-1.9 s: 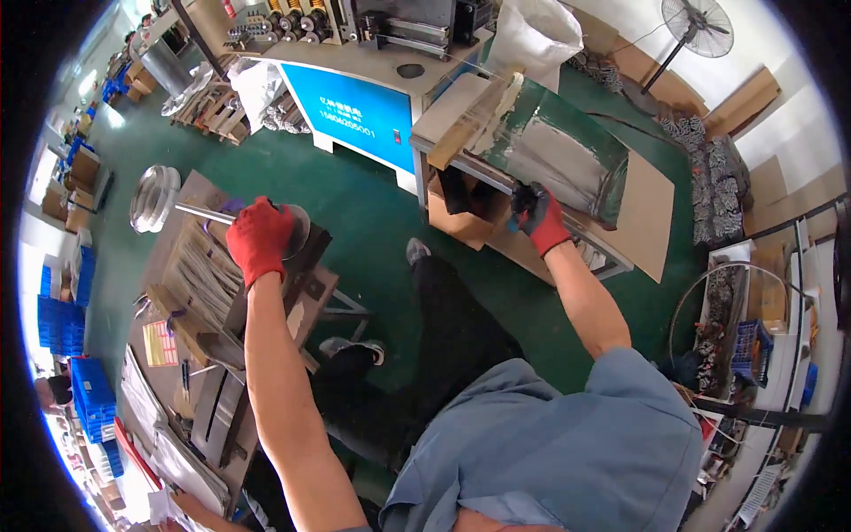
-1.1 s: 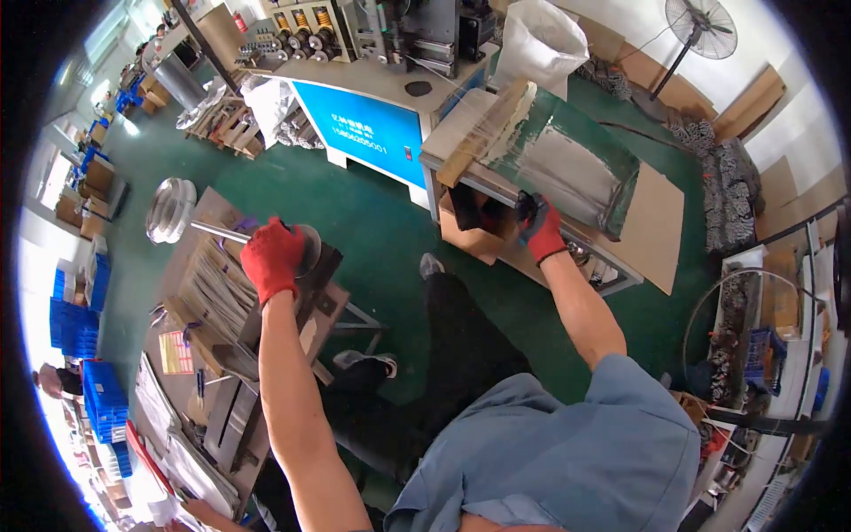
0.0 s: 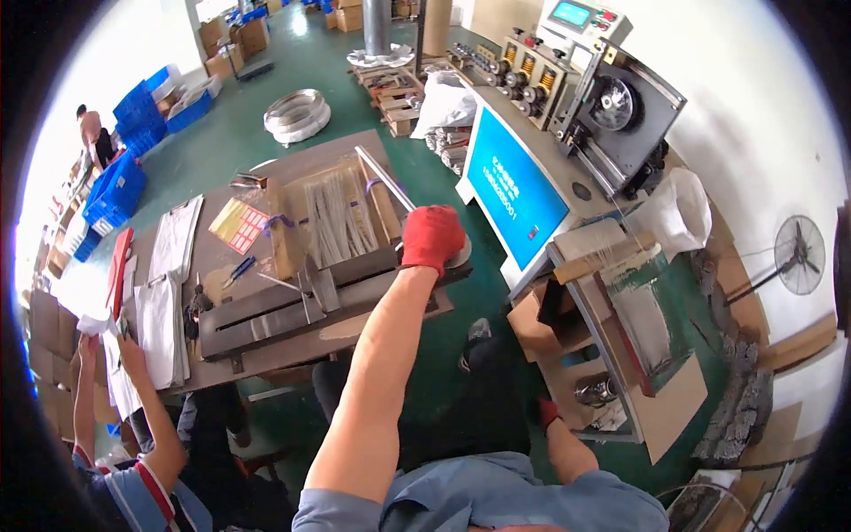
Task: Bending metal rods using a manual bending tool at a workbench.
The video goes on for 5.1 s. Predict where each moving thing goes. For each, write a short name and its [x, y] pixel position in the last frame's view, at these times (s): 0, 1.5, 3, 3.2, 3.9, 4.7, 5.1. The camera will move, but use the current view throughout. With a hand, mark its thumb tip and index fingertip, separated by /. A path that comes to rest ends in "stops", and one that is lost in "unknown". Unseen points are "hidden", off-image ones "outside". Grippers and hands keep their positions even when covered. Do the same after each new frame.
left hand: [448, 230]/[441, 230] [444, 229]/[432, 227] [423, 233]/[405, 228] [423, 231]/[406, 225] [415, 232]/[398, 225] [412, 236]/[397, 226] [409, 240]/[398, 230]
right hand: [520, 407]/[524, 404] [506, 398]/[506, 388] [548, 337]/[555, 319] [552, 337]/[560, 314] [567, 277]/[568, 276] [557, 276]/[551, 259] [556, 272]/[553, 251]

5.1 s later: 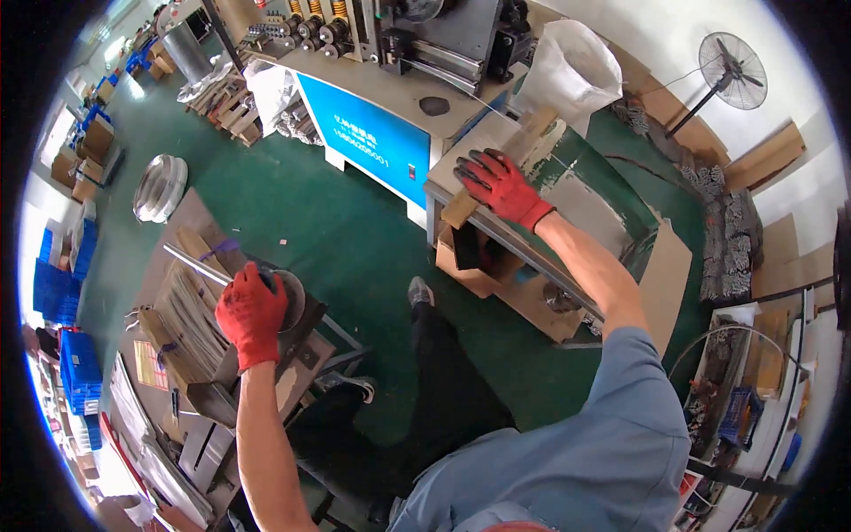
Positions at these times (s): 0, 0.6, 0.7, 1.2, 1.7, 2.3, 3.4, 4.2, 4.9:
steel lever handle of the bending tool: [205, 270] [205, 270] [205, 270] [205, 270] [226, 226] hidden [379, 245] [402, 280] [421, 311]
bundle of thin metal rods: hidden hidden hidden hidden [492, 292] [496, 249] [436, 255] [409, 219] [414, 227]
left hand: [270, 276]/[254, 273] [292, 263]/[273, 264] [293, 264]/[277, 263] [281, 254]/[276, 258] [273, 252]/[248, 211] [418, 353]/[423, 308] [320, 362]/[329, 330] [289, 341]/[315, 331] [359, 377]/[355, 359]
right hand: [477, 194]/[460, 173] [501, 186]/[511, 170] [502, 185]/[511, 173] [482, 184]/[487, 175] [399, 368]/[395, 359] [386, 324]/[384, 316] [335, 360]/[337, 346] [310, 339]/[312, 330] [330, 342]/[323, 324]

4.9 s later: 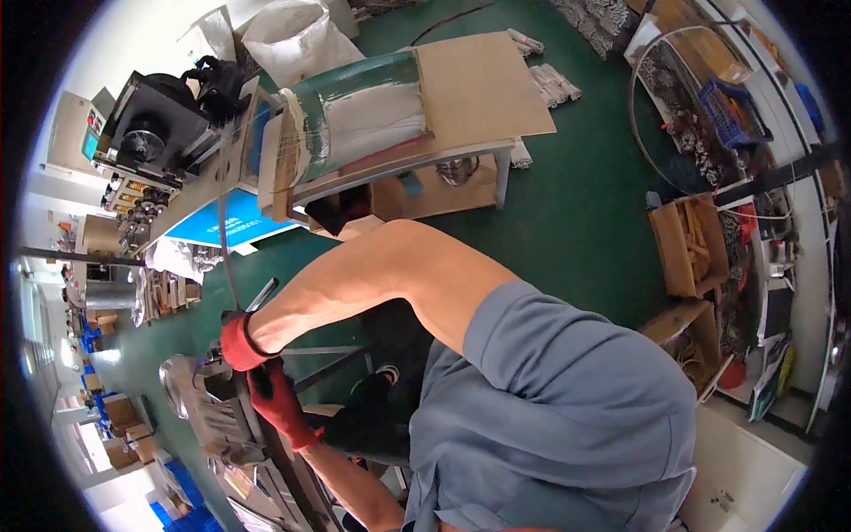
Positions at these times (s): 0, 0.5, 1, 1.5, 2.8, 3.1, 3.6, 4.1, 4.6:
steel lever handle of the bending tool: [262, 297] [272, 404] stops
bundle of thin metal rods: [227, 259] [172, 364] [150, 436] [158, 435] [148, 435] [137, 427] [142, 431] [135, 434] [153, 448]
left hand: [270, 366]/[264, 357] [239, 417]/[233, 410] [213, 444]/[203, 434] [222, 409]/[213, 402] [237, 405]/[225, 406] [237, 403]/[225, 403] [245, 405]/[231, 405] [246, 406]/[232, 406] [238, 411]/[226, 409]
right hand: [256, 360]/[249, 354] [247, 418]/[231, 433] [122, 449]/[123, 446] [107, 469]/[110, 466] unknown

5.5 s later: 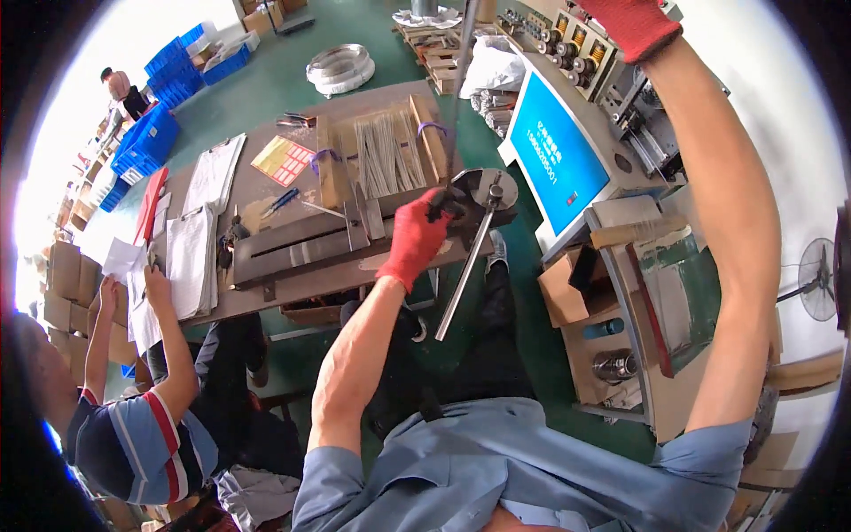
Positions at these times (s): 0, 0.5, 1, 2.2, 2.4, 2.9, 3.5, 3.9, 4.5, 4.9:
steel lever handle of the bending tool: [465, 270] [573, 240] [547, 156] [482, 123] stops
bundle of thin metal rods: [460, 73] [477, 56] [462, 92] [480, 189] stops
left hand: [451, 209]/[448, 190] [466, 193]/[467, 178] [363, 173]/[371, 155] [426, 207]/[428, 198] [421, 210]/[425, 201] [430, 209]/[430, 199] [441, 208]/[436, 193] [444, 206]/[441, 195] [449, 208]/[442, 195] [440, 205]/[435, 193]

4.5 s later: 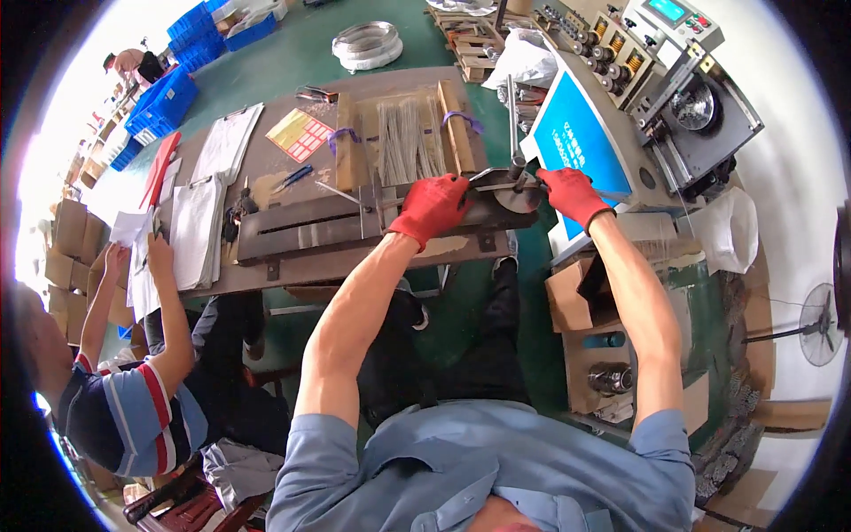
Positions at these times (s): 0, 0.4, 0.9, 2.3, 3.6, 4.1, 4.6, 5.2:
steel lever handle of the bending tool: [513, 121] [513, 121] [513, 121] [565, 207] [419, 252] [404, 233] [407, 229] [564, 259]
bundle of thin metal rods: [500, 186] [504, 184] [501, 183] [513, 182] [479, 200] [472, 200] [465, 197] [434, 144]
left hand: [467, 202]/[461, 188] [458, 198]/[454, 185] [453, 200]/[452, 185] [456, 197]/[450, 184] [439, 198]/[436, 198] [440, 204]/[444, 204] [440, 203]/[446, 199] [383, 148]/[408, 124]
right hand: [551, 185]/[543, 181] [545, 187]/[542, 181] [537, 185]/[535, 176] [568, 224]/[570, 180] [453, 222]/[451, 224] [448, 214]/[445, 226] [451, 209]/[446, 215] [545, 250]/[556, 242]

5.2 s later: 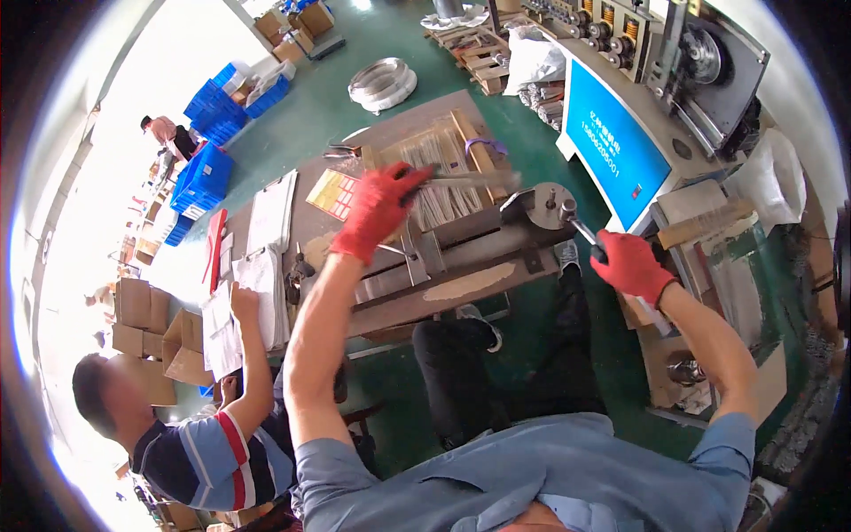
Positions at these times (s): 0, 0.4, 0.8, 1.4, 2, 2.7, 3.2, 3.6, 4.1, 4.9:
steel lever handle of the bending tool: [612, 263] [615, 238] [615, 238] [612, 231] [604, 133] [504, 131] stops
bundle of thin metal rods: [459, 180] [380, 200] [413, 203] hidden hidden hidden hidden hidden hidden hidden
left hand: [412, 195]/[428, 166] [362, 181]/[378, 179] [406, 194]/[424, 184] [399, 181]/[414, 167] [560, 165]/[556, 131] [551, 183]/[546, 166] [554, 185]/[550, 171] [559, 184]/[556, 170] [561, 181]/[557, 167] [552, 174]/[550, 149]
right hand: [592, 258]/[603, 247] [608, 248]/[615, 234] [610, 252]/[614, 234] [608, 246]/[614, 225] [621, 396]/[630, 389] [598, 364]/[606, 361] [594, 393]/[601, 391] [596, 382]/[605, 382] stops

